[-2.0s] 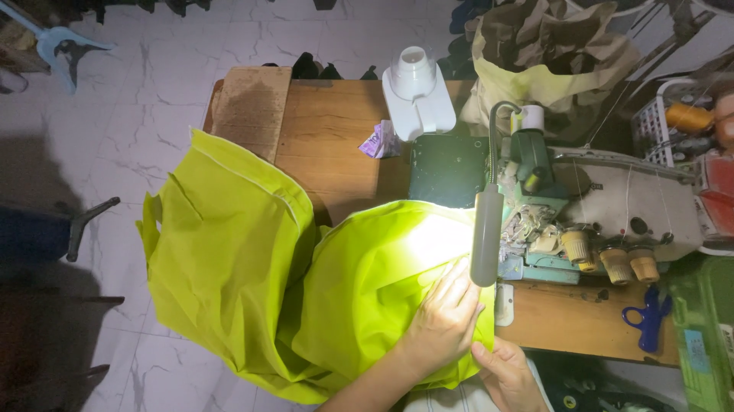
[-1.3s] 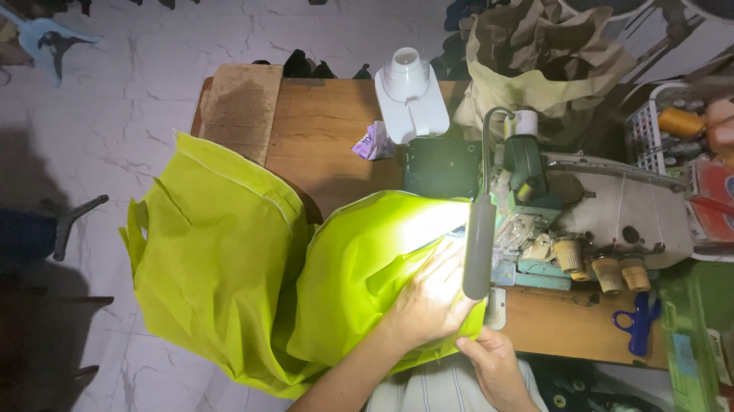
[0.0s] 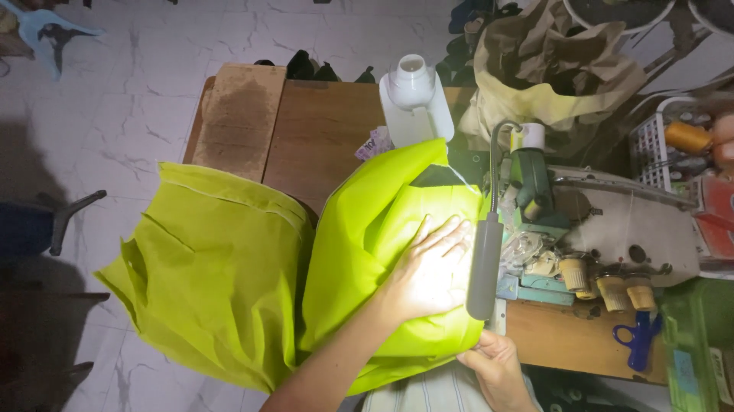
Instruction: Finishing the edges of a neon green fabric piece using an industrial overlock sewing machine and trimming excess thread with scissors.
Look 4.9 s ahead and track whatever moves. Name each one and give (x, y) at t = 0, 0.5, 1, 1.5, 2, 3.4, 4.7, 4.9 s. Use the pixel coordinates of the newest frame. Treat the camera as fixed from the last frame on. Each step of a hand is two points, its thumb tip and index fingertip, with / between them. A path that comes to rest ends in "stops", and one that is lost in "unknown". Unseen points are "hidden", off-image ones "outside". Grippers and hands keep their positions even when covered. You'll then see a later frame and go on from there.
neon green fabric piece: (307, 275) (318, 284) (325, 307) (353, 311) (375, 307) (353, 295) (375, 279) (377, 273)
blue thread scissors: (639, 338) (639, 338) (637, 335) (446, 387) (551, 365) hidden (626, 355) (626, 355)
left hand: (462, 280)/(469, 247) (463, 202)/(464, 183) (419, 220)/(421, 169) (405, 317)/(414, 293) (298, 265)/(289, 233) (461, 337)/(469, 323) (449, 211)/(441, 205) (441, 191)/(442, 186)
right hand: (454, 355)/(446, 333) (595, 338)/(599, 329) (619, 331)/(641, 339) (461, 314)/(429, 327) (551, 344)/(538, 335) (587, 344)/(604, 328) (462, 380)/(451, 361) (459, 371)/(448, 352)

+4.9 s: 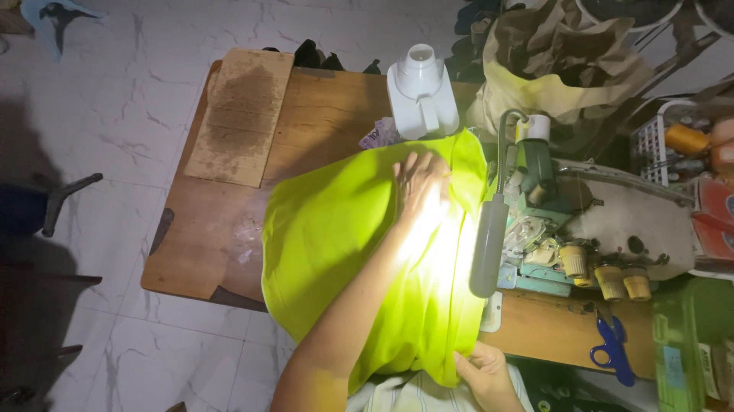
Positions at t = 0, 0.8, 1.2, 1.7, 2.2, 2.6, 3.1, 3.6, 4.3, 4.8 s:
neon green fabric piece: (373, 257) (382, 231) (382, 214) (382, 209) (379, 201) (379, 201) (380, 209) (380, 202) (381, 196) (383, 192)
left hand: (440, 180)/(441, 175) (436, 120)/(441, 114) (454, 238)/(447, 212) (454, 202)/(447, 194) (455, 165)/(446, 155) (453, 208)/(450, 180) (453, 234)/(445, 220) (456, 197)/(446, 192) (453, 144)/(441, 124) (457, 259)/(453, 235)
right hand: (449, 356)/(439, 338) (462, 339)/(453, 319) (462, 345)/(455, 315) (466, 333)/(452, 310) (470, 325)/(455, 304) (470, 330)/(455, 311) (456, 366)/(448, 344) (456, 358)/(448, 335) (460, 339)/(452, 319) (467, 340)/(449, 327)

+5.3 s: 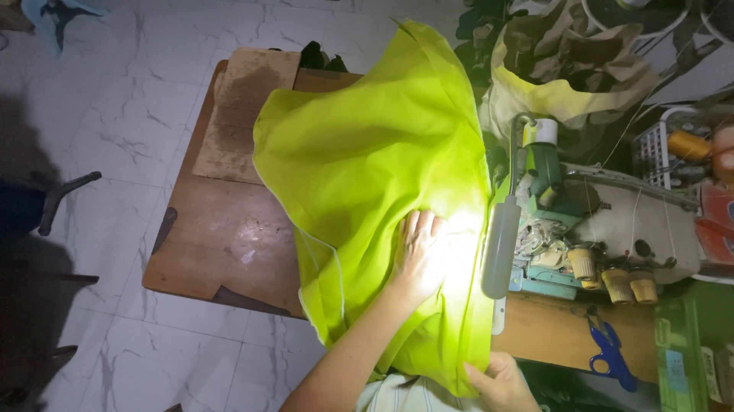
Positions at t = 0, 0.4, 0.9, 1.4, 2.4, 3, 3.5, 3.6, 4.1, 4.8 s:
neon green fabric piece: (384, 200) (382, 189) (385, 187) (386, 178) (390, 180) (384, 176) (385, 185) (382, 186) (382, 177) (377, 180)
left hand: (444, 244)/(442, 230) (462, 214)/(442, 207) (449, 177)/(442, 171) (450, 152)/(446, 138) (453, 208)/(447, 202) (460, 208)/(448, 196) (480, 326)/(473, 291) (476, 328)/(473, 286) (485, 299)/(478, 249) (479, 331)/(472, 302)
right hand: (460, 366)/(444, 353) (458, 354)/(446, 339) (455, 341)/(449, 327) (458, 328)/(453, 312) (460, 331)/(453, 317) (473, 325)/(463, 310) (474, 334)/(461, 317) (470, 339)/(459, 322) (467, 332)/(454, 318) (458, 346)/(448, 334)

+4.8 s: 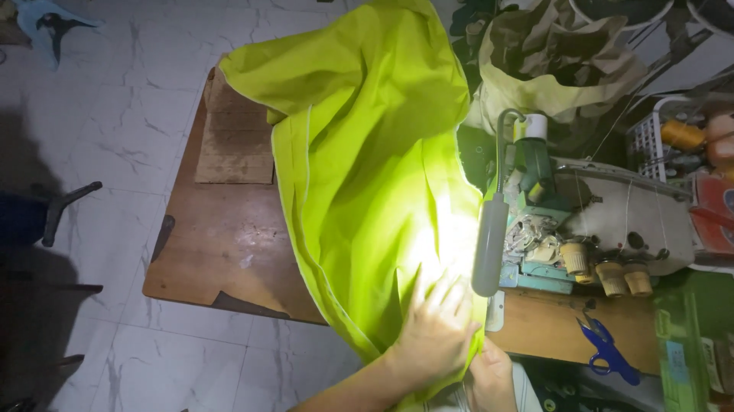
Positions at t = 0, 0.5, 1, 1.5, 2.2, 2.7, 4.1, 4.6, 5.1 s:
neon green fabric piece: (373, 177) (371, 181) (372, 179) (370, 181) (377, 182) (371, 179) (377, 194) (359, 202) (314, 244)
blue thread scissors: (606, 349) (606, 349) (597, 329) (608, 332) (623, 336) stops
left hand: (478, 325)/(470, 296) (464, 287)/(467, 271) (466, 290)/(465, 301) (450, 311)/(466, 317) (476, 308)/(478, 281) (471, 270)/(472, 263) (367, 119)/(423, 90) (291, 105)/(295, 128) (374, 388)/(359, 371)
right hand: (459, 341)/(449, 329) (462, 321)/(454, 307) (588, 341)/(595, 324) (588, 315)/(598, 304) (476, 315)/(467, 303) (463, 314)/(461, 303) (451, 371)/(449, 347) (405, 361)/(397, 337) (357, 367)/(367, 320)

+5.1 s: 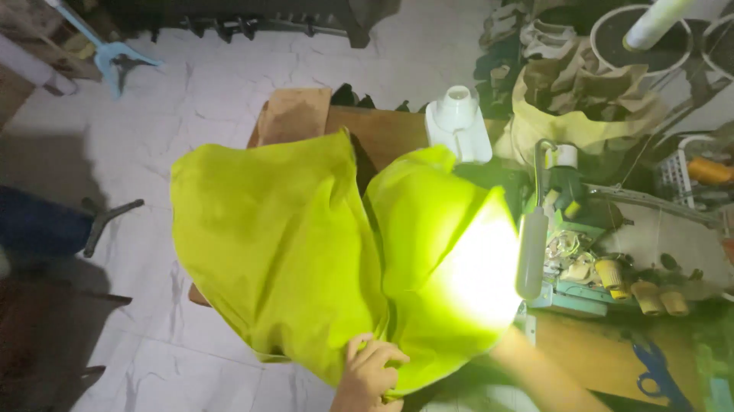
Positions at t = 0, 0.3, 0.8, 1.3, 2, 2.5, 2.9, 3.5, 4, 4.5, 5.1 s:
neon green fabric piece: (350, 257) (350, 275) (347, 267) (342, 267) (335, 262) (354, 265) (353, 269) (355, 275) (358, 272) (360, 268) (362, 268)
left hand: (401, 403)/(385, 387) (420, 355)/(412, 355) (485, 289)/(480, 292) (444, 292)/(458, 291) (441, 295)/(461, 278) (433, 278)/(446, 257) (489, 324)/(510, 310) (495, 329)/(509, 302) (503, 320)/(511, 302) (516, 309)/(521, 289) (519, 335)/(508, 306)
right hand: (388, 376)/(398, 331) (464, 370)/(460, 332) (455, 344)/(441, 321) (455, 359)/(453, 339) (431, 332)/(432, 332) (496, 369)/(492, 354) (485, 379)/(475, 365) (497, 382)/(483, 362) (492, 377)/(481, 356) (494, 372)/(486, 354) (492, 380)/(483, 361)

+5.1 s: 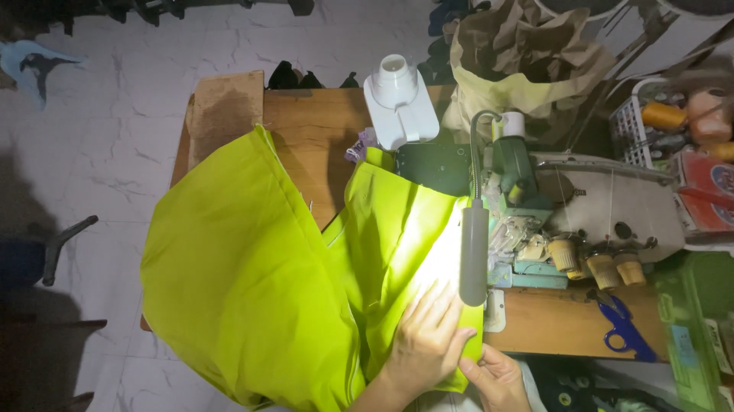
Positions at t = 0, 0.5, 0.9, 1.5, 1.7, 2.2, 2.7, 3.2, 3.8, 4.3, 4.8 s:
neon green fabric piece: (312, 275) (306, 280) (307, 275) (306, 275) (307, 278) (311, 273) (318, 277) (296, 352) (346, 276) (368, 313) (369, 288)
left hand: (474, 326)/(461, 298) (470, 294)/(467, 251) (453, 288)/(456, 252) (452, 273)/(448, 278) (448, 277)/(452, 247) (422, 397)/(401, 389) (364, 344)/(358, 339) outside outside (450, 398)/(441, 384) (471, 347)/(459, 298)
right hand: (462, 364)/(452, 346) (460, 354)/(451, 335) (459, 337)/(454, 332) (462, 325)/(462, 326) (465, 319)/(468, 324) (466, 323)/(473, 326) (464, 318)/(474, 322) (403, 405)/(383, 372) (452, 333)/(432, 319) (448, 348)/(434, 341) (462, 386)/(446, 380)

